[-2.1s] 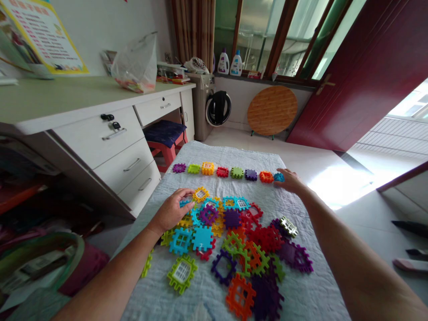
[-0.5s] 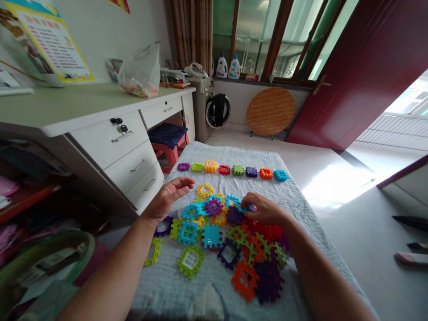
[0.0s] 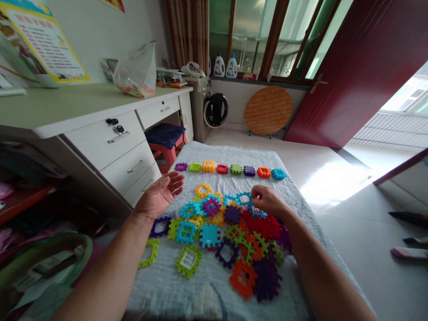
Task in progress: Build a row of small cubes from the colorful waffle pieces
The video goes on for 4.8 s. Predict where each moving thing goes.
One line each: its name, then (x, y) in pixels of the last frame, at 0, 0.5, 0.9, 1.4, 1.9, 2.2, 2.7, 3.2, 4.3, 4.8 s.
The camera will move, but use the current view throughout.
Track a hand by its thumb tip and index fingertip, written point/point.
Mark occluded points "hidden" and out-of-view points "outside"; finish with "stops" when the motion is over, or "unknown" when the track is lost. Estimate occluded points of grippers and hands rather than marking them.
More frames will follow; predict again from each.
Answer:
light blue waffle frame piece: (255, 209) (253, 204) (251, 206) (251, 206) (257, 207) (257, 208) (255, 203) (255, 203) (257, 200) (287, 172)
left hand: (171, 178)/(178, 174) (171, 179)/(178, 175) (185, 187)/(189, 183) (188, 190)/(190, 185) (193, 194)/(194, 189) stops
right hand: (256, 201)/(254, 201) (253, 207)/(252, 204) (251, 216)/(244, 200) (252, 214)/(242, 201) (255, 213)/(251, 202) (257, 218)/(251, 204) (255, 212)/(250, 197) (255, 211)/(250, 198) (259, 207)/(253, 195) (286, 178)/(282, 169)

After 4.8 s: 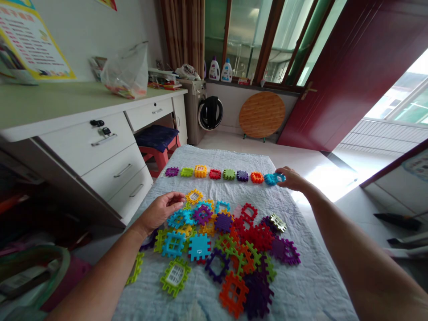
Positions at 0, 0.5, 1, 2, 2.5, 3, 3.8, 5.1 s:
dark purple solid waffle piece: (223, 223) (223, 223) (223, 223) (223, 223) (226, 216) (226, 210) (234, 204) (236, 199)
lime green open frame waffle piece: (136, 268) (136, 268) (136, 268) (136, 268) (136, 268) (136, 268) (159, 257) (164, 247)
lime green lattice waffle piece: (175, 276) (175, 276) (175, 276) (175, 276) (175, 276) (175, 276) (187, 266) (193, 263)
left hand: (186, 203)/(186, 198) (186, 204)/(187, 198) (186, 205)/(186, 199) (184, 207)/(187, 199) (177, 193)/(181, 188) (159, 180)/(163, 174) (173, 269)/(170, 226) (182, 201)/(185, 196)
right hand: (278, 184)/(274, 175) (276, 181)/(270, 173) (274, 183)/(268, 172) (255, 211)/(249, 195) (227, 224)/(222, 208) (225, 223)/(219, 211) (242, 210)/(237, 203) (246, 217)/(245, 212)

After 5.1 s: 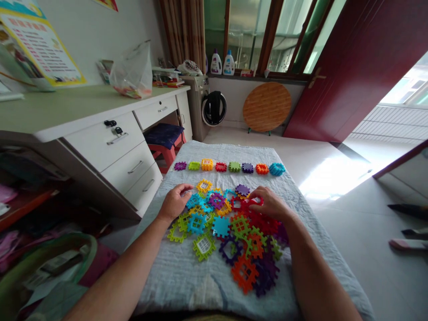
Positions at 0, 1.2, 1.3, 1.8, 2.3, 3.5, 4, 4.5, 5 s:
red window waffle piece: (256, 202) (258, 196) (257, 197) (256, 198) (257, 198) (258, 197) (230, 166) (219, 164) (221, 165)
right hand: (252, 206)/(250, 201) (264, 187)/(261, 186) (263, 190)/(258, 189) (258, 205)/(253, 192) (259, 204)/(254, 190) (258, 202)/(256, 188) (229, 173)/(227, 160) (218, 168)/(218, 159) (232, 168)/(232, 157)

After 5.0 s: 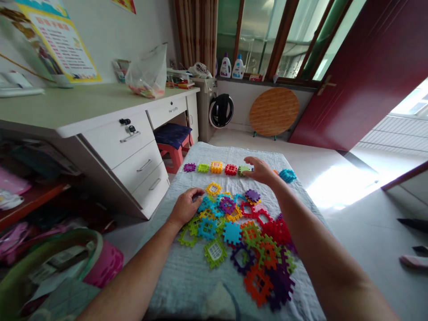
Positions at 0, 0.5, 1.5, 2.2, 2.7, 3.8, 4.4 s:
magenta-purple waffle piece: hidden hidden (322, 262) (322, 262) (322, 262) hidden (272, 218)
orange window waffle piece: (258, 284) (258, 284) (247, 245) (246, 266) stops
dark purple open frame waffle piece: (243, 259) (243, 259) (224, 238) (217, 242) stops
right hand: (244, 173)/(243, 162) (291, 235)/(283, 210) (252, 249)/(248, 223) (267, 205)/(264, 197) (259, 219)/(252, 201) (263, 211)/(259, 196) (260, 212)/(260, 203)

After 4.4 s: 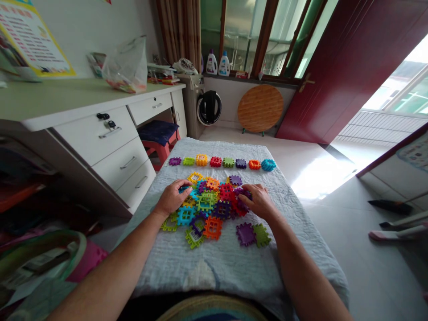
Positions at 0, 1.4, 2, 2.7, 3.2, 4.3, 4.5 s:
magenta-purple waffle piece: (243, 194) (236, 198) (227, 200) (224, 199) (221, 201) (173, 157) (175, 156)
left hand: (191, 188)/(192, 185) (203, 190)/(203, 182) (223, 209)/(228, 190) (222, 211)/(226, 195) (222, 212)/(222, 196) (170, 164)/(173, 154) (172, 164)/(177, 155)
right hand: (240, 196)/(240, 189) (235, 206)/(232, 181) (226, 212)/(226, 183) (232, 207)/(226, 187) (229, 208)/(225, 186) (236, 201)/(233, 183) (237, 201)/(234, 183)

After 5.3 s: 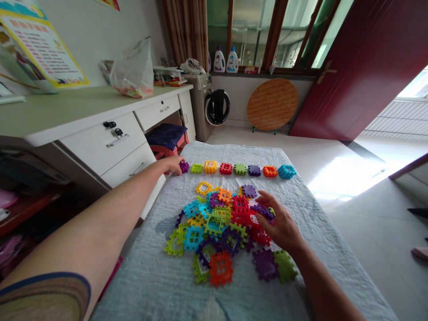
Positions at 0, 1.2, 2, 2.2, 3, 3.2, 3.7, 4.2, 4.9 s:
dark purple window waffle piece: (231, 241) (231, 241) (231, 241) (231, 241) (231, 241) (235, 243) (234, 230) (226, 225) (228, 223)
dark purple waffle piece: (262, 211) (264, 210) (263, 209) (260, 208) (255, 204) hidden hidden hidden hidden
left hand: (180, 175)/(186, 163) (201, 200)/(204, 192) (200, 200)/(202, 195) (200, 200)/(204, 196) (219, 216)/(220, 203) (237, 255)/(241, 229) (233, 234)/(239, 231) (208, 224)/(229, 210) (196, 201)/(204, 196)
right hand: (260, 214)/(259, 193) (280, 218)/(269, 198) (270, 217)/(264, 209) (266, 215)/(260, 203) (259, 202)/(257, 202) (259, 200)/(255, 188) (254, 201)/(252, 190) (249, 196)/(255, 191) (244, 233)/(223, 208)

